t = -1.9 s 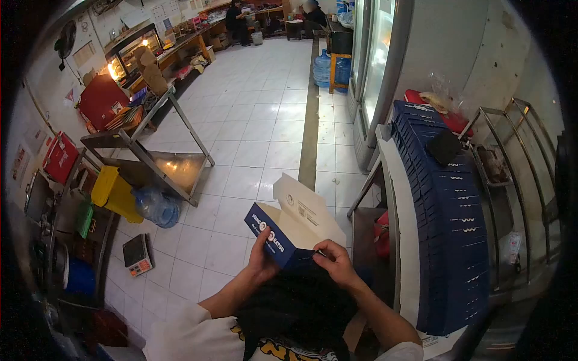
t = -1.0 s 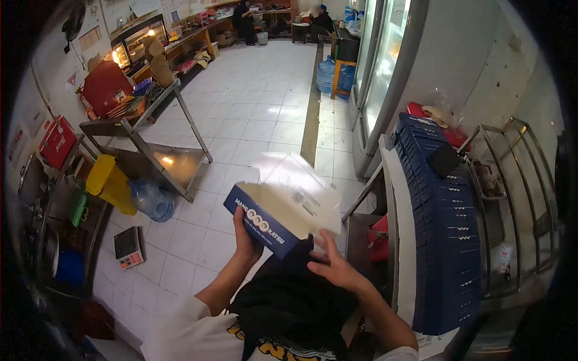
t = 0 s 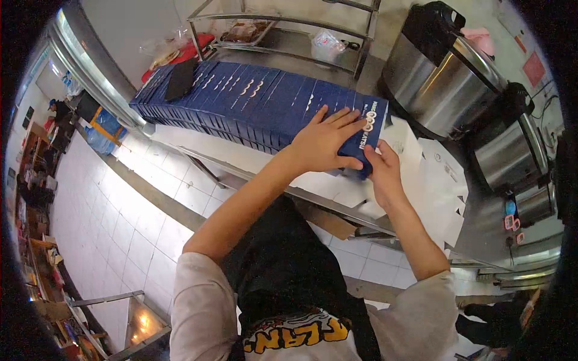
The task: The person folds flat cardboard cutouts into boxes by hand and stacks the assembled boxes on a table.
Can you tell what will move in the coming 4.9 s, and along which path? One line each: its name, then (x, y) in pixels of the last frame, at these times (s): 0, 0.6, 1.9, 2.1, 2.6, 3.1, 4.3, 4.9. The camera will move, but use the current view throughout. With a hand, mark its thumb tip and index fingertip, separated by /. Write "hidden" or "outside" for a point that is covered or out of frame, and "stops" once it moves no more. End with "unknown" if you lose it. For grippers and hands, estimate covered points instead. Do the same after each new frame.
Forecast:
left hand: (359, 168)/(364, 120) (363, 138)/(363, 108) (363, 144)/(365, 114) (363, 143)/(364, 108) (360, 142)/(360, 110) (360, 139)/(361, 109) (362, 144)/(363, 111) (363, 146)/(364, 113)
right hand: (366, 146)/(363, 140) (371, 147)/(368, 141) (372, 104)/(368, 105) (368, 101)/(364, 103) (382, 119)/(372, 116) (388, 111)/(373, 111) (373, 107)/(360, 106) (372, 106)/(361, 105)

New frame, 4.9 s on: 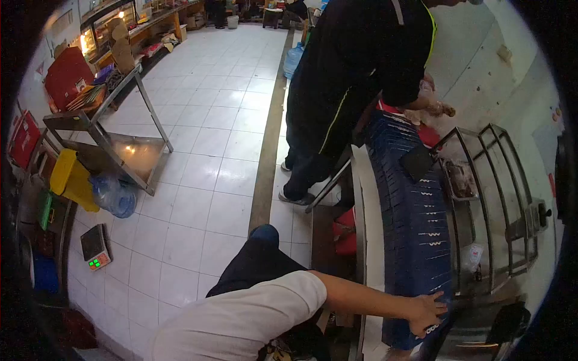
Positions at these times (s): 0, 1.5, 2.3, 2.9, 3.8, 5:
left hand: (419, 339)/(440, 324) (431, 325)/(441, 316) (430, 320)/(440, 305) unknown
right hand: (440, 320)/(437, 311) (405, 343)/(408, 328) (406, 335)/(406, 326) (421, 335)/(422, 322) (422, 342)/(422, 327) (434, 330)/(426, 318)

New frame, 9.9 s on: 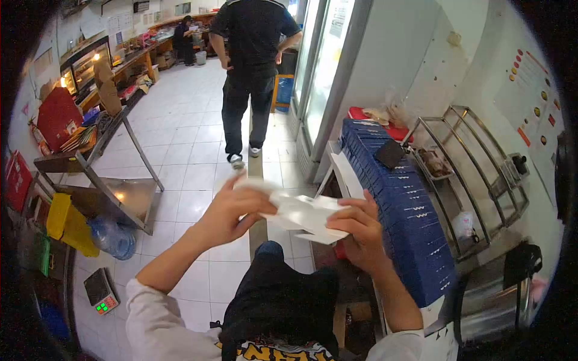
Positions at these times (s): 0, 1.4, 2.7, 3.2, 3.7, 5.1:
blue and white cardboard box: (298, 212) (295, 258) (300, 255) (305, 250) (297, 213) (271, 251)
left hand: (265, 215)/(276, 210) (296, 255)/(296, 254) (292, 252)/(295, 240) (294, 248)/(299, 233) (277, 237)/(269, 228) (285, 237)/(288, 239)
right hand: (342, 231)/(333, 229) (309, 249)/(307, 245) (312, 250)/(312, 248) (315, 245)/(316, 243) (309, 245)/(314, 231) (308, 250)/(302, 235)

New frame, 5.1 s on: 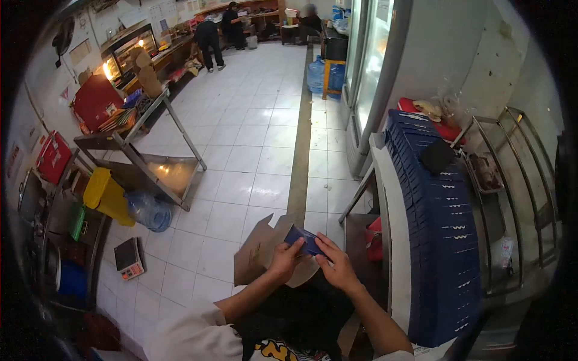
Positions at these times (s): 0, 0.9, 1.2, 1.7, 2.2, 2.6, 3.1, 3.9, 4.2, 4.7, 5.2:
blue and white cardboard box: (280, 251) (281, 244) (290, 238) (298, 268) (292, 269) (297, 269) (298, 270) (283, 247) (266, 222) (274, 210) (315, 204)
left hand: (299, 238)/(303, 240) (304, 244)/(310, 247) (303, 253)/(304, 251) (293, 278)/(288, 282) (291, 282)/(289, 283) (292, 281)/(288, 281) (294, 277)/(291, 276) (257, 237)/(280, 236) (242, 228)/(255, 221) (265, 223)/(259, 210) (304, 249)/(284, 201)
right hand: (317, 258)/(316, 240) (314, 260)/(312, 245) (326, 252)/(321, 244) (303, 269)/(302, 261) (299, 274)/(296, 268) (309, 284)/(302, 275) (309, 278)/(304, 268) (302, 271)/(302, 264) (298, 273)/(310, 245) (301, 268)/(329, 227) (314, 269)/(317, 253)

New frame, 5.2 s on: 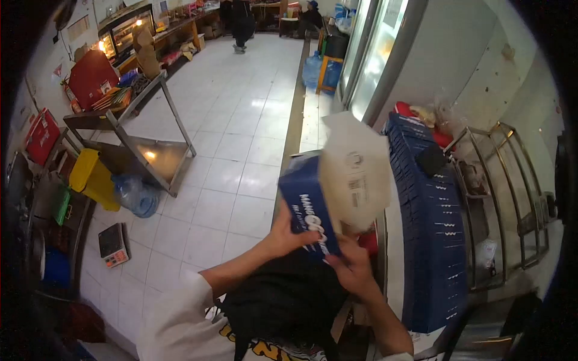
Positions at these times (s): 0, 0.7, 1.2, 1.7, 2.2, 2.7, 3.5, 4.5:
blue and white cardboard box: (330, 194) (453, 360) (444, 333) (443, 329) stops
left hand: (318, 237)/(297, 189) (425, 341)/(465, 321) (429, 338)/(452, 330) (435, 335)/(454, 324) (434, 335)/(459, 312) (436, 336)/(454, 322) (435, 336)/(456, 325) (434, 336)/(459, 318)
right hand: (327, 256)/(329, 240) outside (429, 338)/(433, 332) (462, 331)/(464, 328) (463, 317)/(462, 315) (459, 334)/(455, 323) (459, 319)/(458, 311) (449, 321)/(448, 313)

